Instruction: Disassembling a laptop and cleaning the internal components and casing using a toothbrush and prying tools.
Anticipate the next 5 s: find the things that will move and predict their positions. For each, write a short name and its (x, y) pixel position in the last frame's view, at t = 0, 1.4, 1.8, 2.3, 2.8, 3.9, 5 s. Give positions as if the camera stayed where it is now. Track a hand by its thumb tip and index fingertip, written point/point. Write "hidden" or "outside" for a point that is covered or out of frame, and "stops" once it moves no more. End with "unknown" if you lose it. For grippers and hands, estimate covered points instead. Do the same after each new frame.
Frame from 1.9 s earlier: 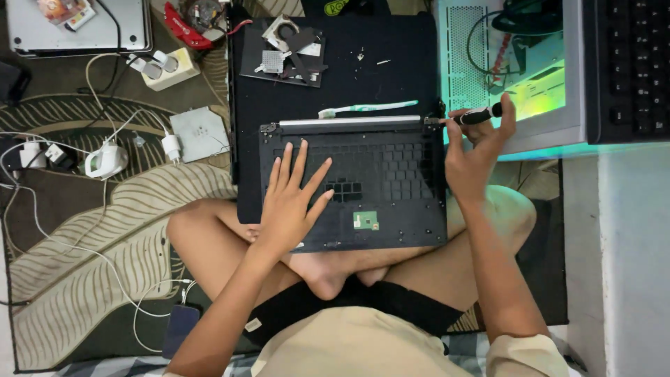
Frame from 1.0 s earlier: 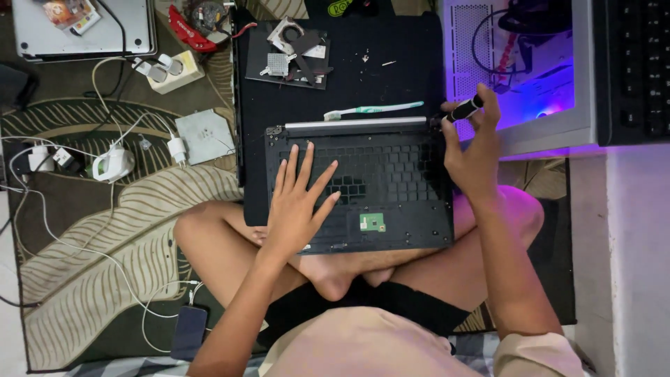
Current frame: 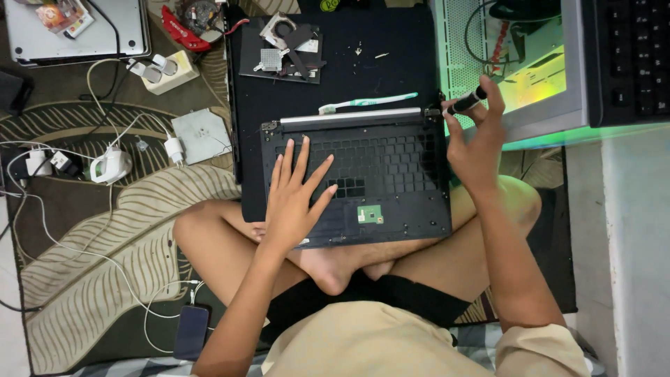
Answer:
black and white screwdriver: (464, 103) (467, 98) (471, 103) (472, 107) (487, 196) (482, 190) (474, 187)
right hand: (448, 114)/(491, 78) (449, 112)/(485, 76) (452, 113)/(491, 83) (459, 117)/(493, 86) (466, 201)/(525, 184) (464, 200)/(513, 183) (456, 196)/(499, 171)

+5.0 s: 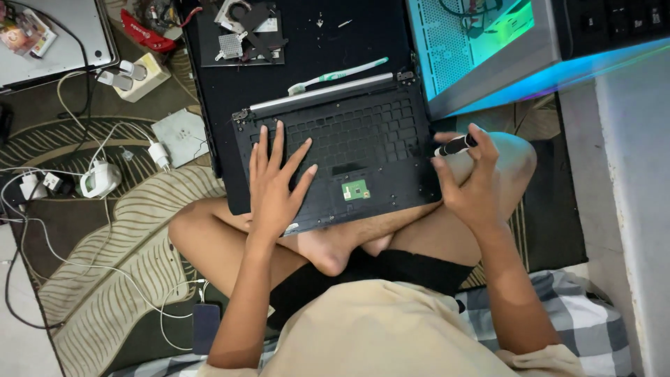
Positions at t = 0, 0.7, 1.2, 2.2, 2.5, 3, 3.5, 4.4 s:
black and white screwdriver: (453, 147) (466, 152) (456, 152) (460, 156) (466, 155) (452, 157) (445, 156) (444, 155)
right hand: (437, 159)/(475, 125) (432, 162)/(482, 136) (431, 165)/(480, 131) (437, 165)/(485, 137) (442, 166)/(485, 137) (433, 164)/(481, 134) (428, 163)/(466, 133) (432, 166)/(467, 133)

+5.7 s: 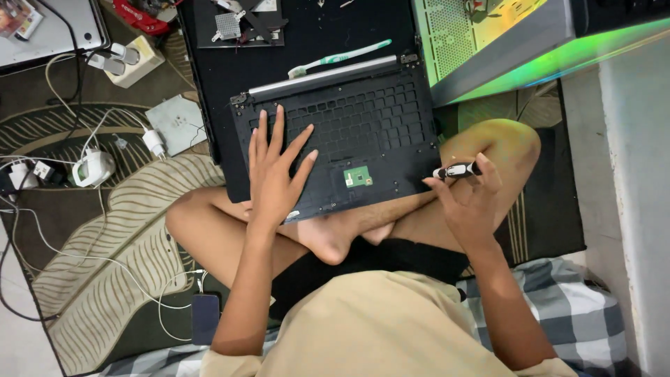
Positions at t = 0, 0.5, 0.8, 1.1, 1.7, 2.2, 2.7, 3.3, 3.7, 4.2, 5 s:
black and white screwdriver: (455, 171) (452, 170) (461, 169) (469, 174) (467, 177) (461, 178) (420, 188) (417, 188) (414, 190) (420, 182) (402, 190)
right hand: (428, 181)/(481, 156) (442, 176)/(459, 160) (439, 171)/(476, 153) (451, 183)/(505, 156) (452, 187)/(496, 163) (440, 190)/(477, 167) (405, 195)/(441, 170) (403, 195)/(430, 173) (404, 197)/(425, 173) (404, 188)/(437, 164) (386, 193)/(381, 191)

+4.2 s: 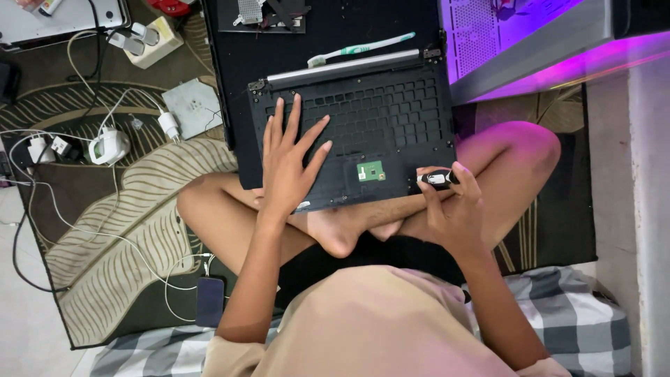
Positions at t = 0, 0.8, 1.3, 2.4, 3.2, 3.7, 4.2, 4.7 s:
black and white screwdriver: (437, 179) (418, 185) (442, 160) (419, 147) (376, 150) (372, 154) (358, 192) (351, 200)
left hand: (330, 144)/(331, 119) (329, 143)/(330, 120) (329, 143)/(330, 120) (329, 145)/(330, 120) (328, 144)/(328, 120) (336, 152)/(332, 121) (336, 152)/(330, 116) (284, 141)/(285, 115)
right hand: (419, 184)/(455, 161) (400, 188)/(398, 184) (415, 169)/(464, 144) (408, 152)/(436, 128) (370, 161)/(384, 130) (363, 162)/(378, 131) (353, 200)/(363, 177) (355, 203)/(352, 187)

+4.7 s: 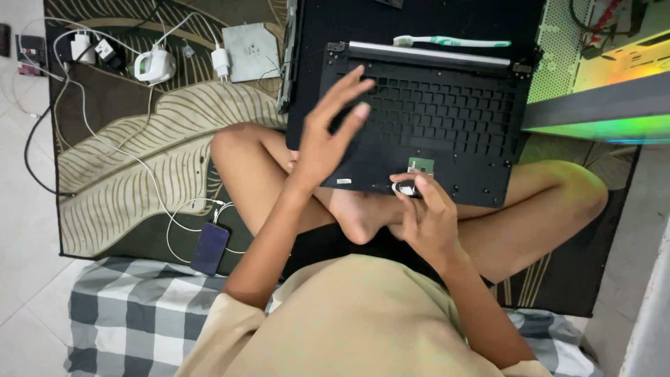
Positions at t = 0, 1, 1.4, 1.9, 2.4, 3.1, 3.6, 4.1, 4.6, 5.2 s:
black and white screwdriver: (406, 188) (393, 187) (383, 186) (343, 175) (329, 176) (321, 180) (331, 109) (325, 113) (319, 110) (358, 24)
left hand: (364, 109)/(373, 83) (284, 188)/(265, 219) (283, 189)/(269, 216) (297, 191)/(280, 211) (295, 198)/(296, 193) (312, 187)/(314, 166) stops
right hand: (405, 193)/(417, 176) (380, 191)/(404, 171) (373, 190)/(389, 174) (332, 182)/(350, 155) (321, 182)/(330, 156) (321, 186)/(313, 164) (332, 119)/(341, 82) (315, 124)/(324, 84) (315, 123)/(312, 88) (381, 27)/(359, 13)

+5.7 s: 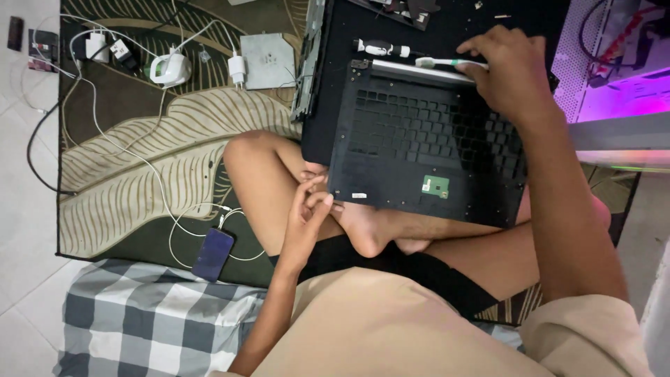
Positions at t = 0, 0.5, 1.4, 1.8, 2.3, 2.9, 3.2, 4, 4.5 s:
green and white toothbrush: (468, 64) (485, 124) (468, 206) (448, 220) (477, 207) (447, 221) (462, 210) (439, 229) (528, 231)
left hand: (329, 199)/(326, 179) (359, 151)/(352, 130) (426, 160)/(438, 132) (425, 159)/(437, 131) (425, 159)/(436, 131) (424, 159)/(435, 129) (425, 160)/(436, 130) (428, 157)/(438, 131) (347, 150)/(352, 140)
right hand: (463, 69)/(459, 49) (482, 135)/(473, 118) (471, 221)/(453, 187) (451, 231)/(428, 212) (470, 226)/(460, 198) (455, 233)/(442, 205) (472, 233)/(458, 194) (438, 246)/(427, 219) (524, 219)/(531, 216)

